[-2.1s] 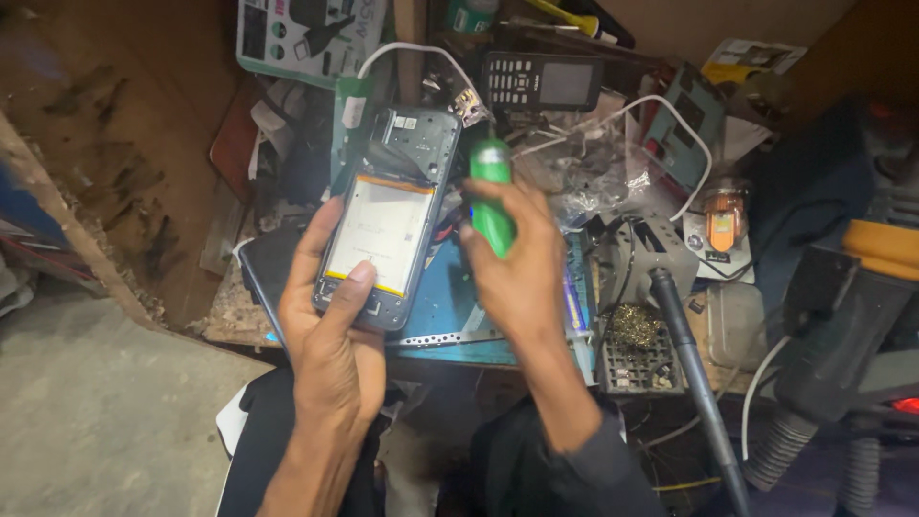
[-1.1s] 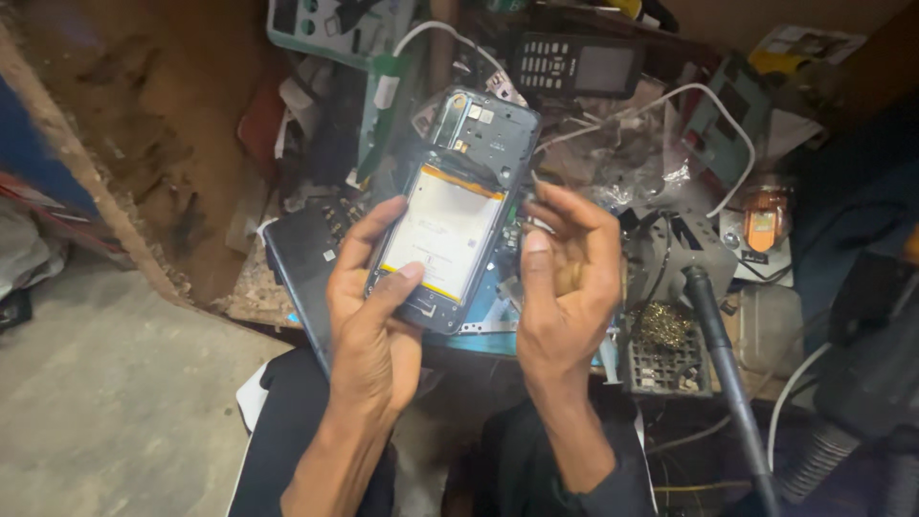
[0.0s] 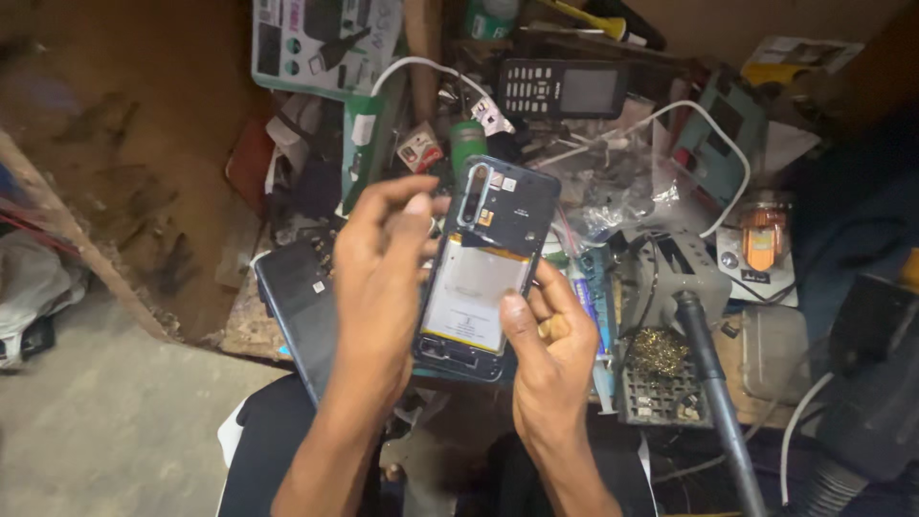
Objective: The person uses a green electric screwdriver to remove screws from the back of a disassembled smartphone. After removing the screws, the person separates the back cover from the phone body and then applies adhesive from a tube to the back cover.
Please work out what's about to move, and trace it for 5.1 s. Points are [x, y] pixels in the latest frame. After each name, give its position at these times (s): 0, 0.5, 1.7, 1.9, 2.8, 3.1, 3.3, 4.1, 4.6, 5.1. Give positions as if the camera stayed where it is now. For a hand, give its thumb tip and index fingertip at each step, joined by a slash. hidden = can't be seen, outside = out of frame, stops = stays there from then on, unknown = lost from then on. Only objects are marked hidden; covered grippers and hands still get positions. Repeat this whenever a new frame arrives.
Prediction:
opened smartphone with exposed battery: [488, 269] [478, 273] [482, 275] [464, 277] [595, 368] [393, 277] [354, 268] [341, 269] [443, 296] [485, 278]
left hand: [420, 211]/[430, 191] [460, 265]/[459, 222] [462, 262]/[472, 219] [452, 255]/[460, 213] [574, 364]/[587, 288] [367, 261]/[378, 211] [329, 252]/[341, 211] [308, 253]/[324, 219] [428, 278]/[437, 244] [320, 281]/[316, 257]
right hand: [505, 297]/[512, 251] [519, 289]/[527, 243] [546, 291]/[537, 246] [582, 298]/[559, 249] [368, 363]/[372, 324] [460, 338]/[450, 300] [419, 373]/[400, 341] [424, 352]/[422, 321] [456, 314]/[458, 284] [496, 293]/[500, 269]

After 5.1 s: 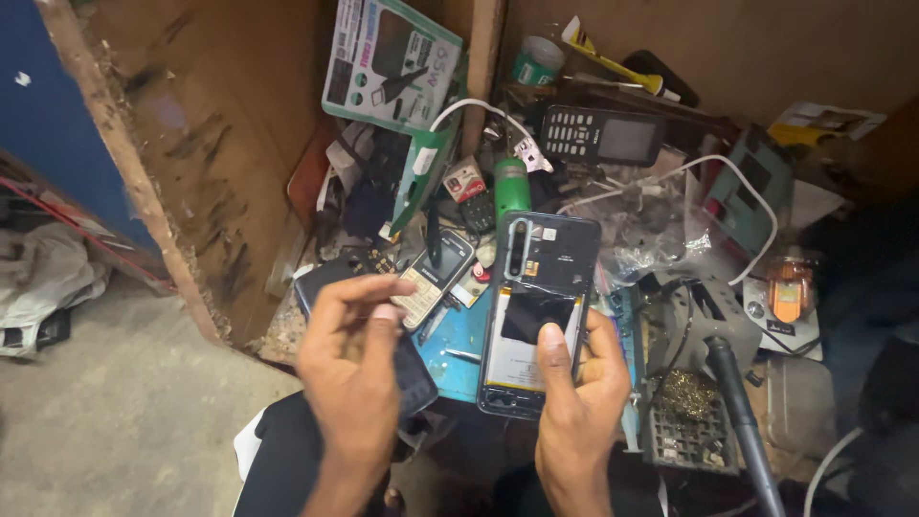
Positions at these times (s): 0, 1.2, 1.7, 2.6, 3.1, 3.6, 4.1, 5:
opened smartphone with exposed battery: [538, 316] [504, 347] [501, 340] [500, 339] [512, 341] [524, 344] [551, 323] [528, 349]
G-21 adhesive tube: hidden hidden hidden [299, 185] [341, 168] [454, 290] [467, 287] [493, 288]
left hand: [390, 304]/[388, 282] [498, 335]/[492, 296] [491, 333]/[484, 291] [492, 335]/[483, 291] [490, 343]/[478, 306] [497, 342]/[482, 312] [525, 341]/[530, 271] [500, 330]/[490, 313]
right hand: [549, 331]/[552, 309] [287, 255]/[295, 251] [315, 257]/[298, 225] [276, 236]/[276, 221] [424, 190]/[435, 187] [556, 352]/[566, 347] [552, 362]/[563, 356] [571, 372]/[580, 365]

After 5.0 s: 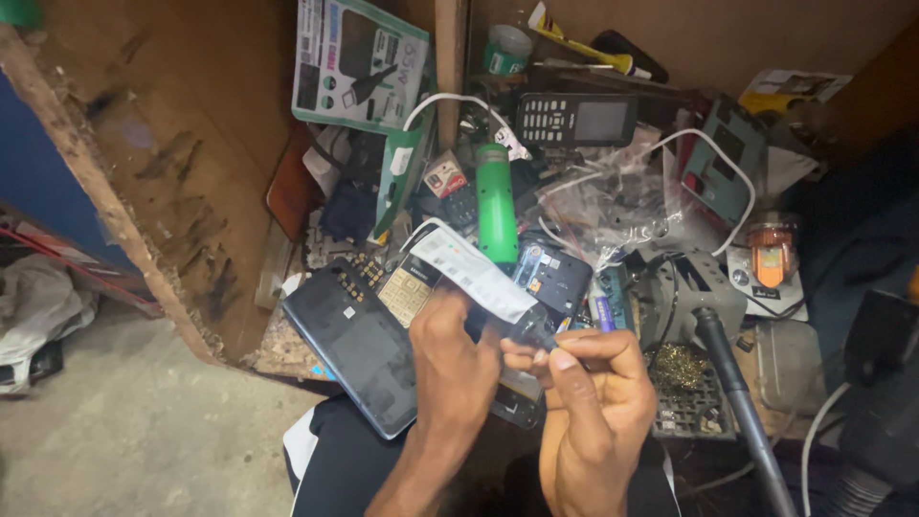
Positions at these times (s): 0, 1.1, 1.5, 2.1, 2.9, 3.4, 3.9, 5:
dark phone back cover: [356, 349] [358, 347] [361, 350] [397, 363] [484, 349] [387, 343] [391, 338] [405, 319]
G-21 adhesive tube: [480, 280] [569, 293] [583, 309] [556, 342] [556, 351] [575, 334] [578, 352] [602, 350]
left hand: [490, 321]/[479, 305] [369, 338]/[384, 322] [344, 377]/[308, 371] [380, 405]/[330, 352] [504, 314]/[453, 243] [368, 296]/[352, 274] [356, 292]/[349, 280] [369, 331]/[317, 300]
right hand: [562, 357]/[570, 350] [554, 366]/[553, 310] [557, 374]/[562, 324] [549, 401]/[520, 355] [515, 397]/[532, 342] [588, 368]/[555, 315] [553, 384]/[567, 336] [581, 369]/[592, 338]

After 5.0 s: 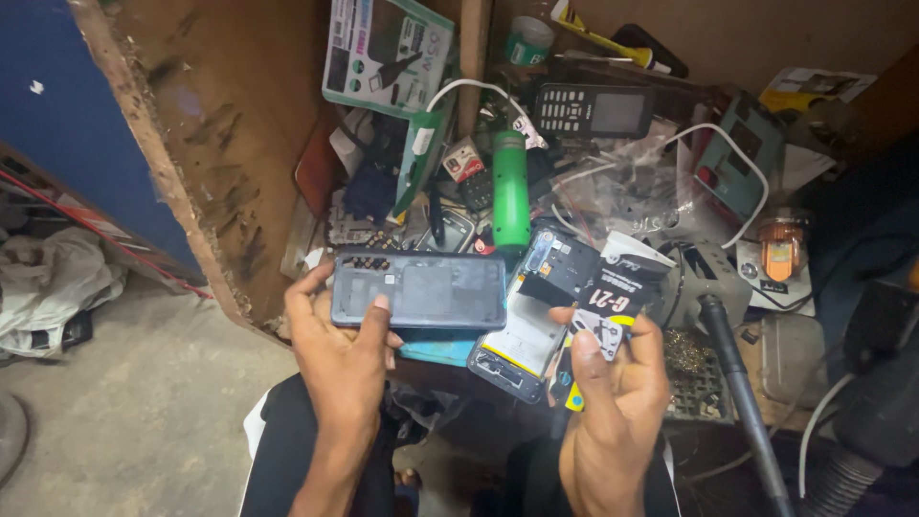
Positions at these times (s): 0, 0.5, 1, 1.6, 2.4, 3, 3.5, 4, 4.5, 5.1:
G-21 adhesive tube: [607, 319] [589, 308] [597, 352] [571, 356] [565, 363] [564, 360] [570, 361] [573, 350] [562, 359] [570, 357]
left hand: [385, 300]/[336, 270] [379, 294]/[339, 262] [488, 351]/[486, 328] [451, 327]/[452, 340] [458, 327]/[458, 342] [454, 317]/[444, 355] [453, 328]/[452, 336] [472, 335]/[458, 320] [437, 314]/[436, 358] [451, 311]/[437, 346]
right hand: [587, 336]/[598, 309] [574, 343]/[586, 301] [554, 360]/[562, 319] [533, 364]/[550, 321] [521, 367]/[543, 326] [518, 364]/[539, 327] [522, 368]/[549, 325] [545, 357]/[556, 318] [527, 365]/[545, 322] [532, 363]/[552, 321]

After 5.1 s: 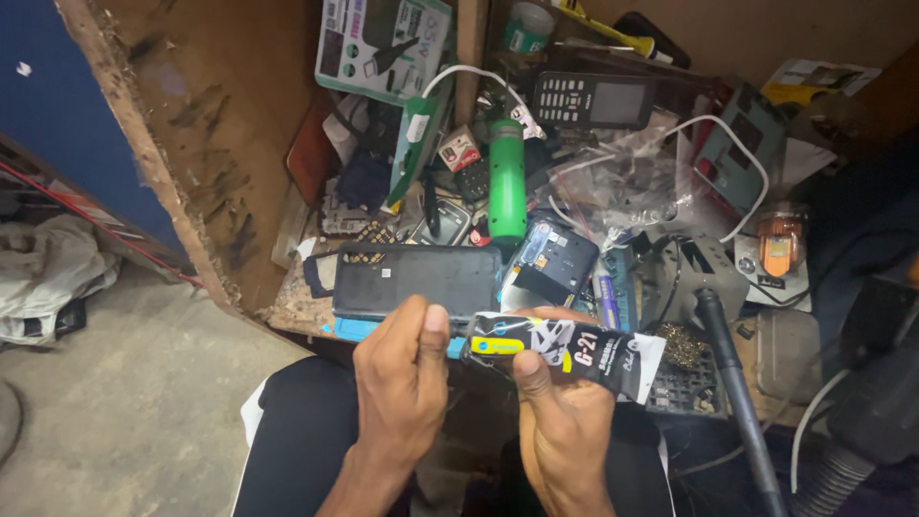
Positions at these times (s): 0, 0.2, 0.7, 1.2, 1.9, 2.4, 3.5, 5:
G-21 adhesive tube: [564, 349] [550, 356] [581, 346] [560, 361] [580, 351] [570, 359] [573, 355] [585, 351]
left hand: [443, 302]/[429, 337] [422, 297]/[430, 358] [477, 338]/[464, 319] [422, 299]/[431, 358] [461, 319]/[455, 319] [395, 300]/[450, 333] [440, 315]/[439, 343] [471, 350]/[448, 325]
right hand: [525, 355]/[546, 313] [503, 364]/[528, 323] [545, 351]/[559, 311] [512, 374]/[538, 332] [540, 357]/[558, 315] [522, 370]/[546, 325] [532, 361]/[553, 319] [545, 356]/[562, 316]

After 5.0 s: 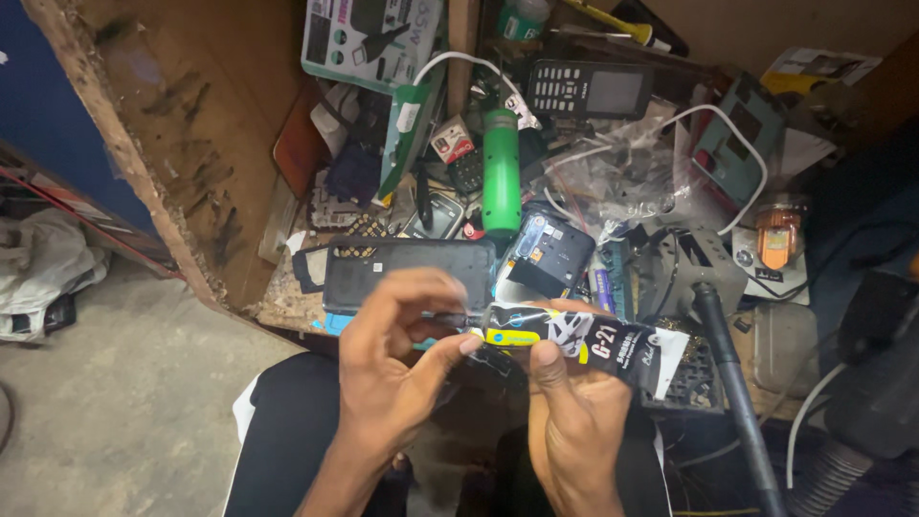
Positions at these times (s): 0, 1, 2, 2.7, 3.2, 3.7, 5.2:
G-21 adhesive tube: [584, 342] [579, 346] [591, 342] [585, 344] [602, 344] [600, 349] [603, 351]
left hand: [467, 341]/[444, 316] [428, 295]/[458, 318] [490, 336]/[485, 312] [473, 315]/[479, 316] [492, 331]/[490, 313] [490, 332]/[486, 318] [462, 318]/[466, 309]

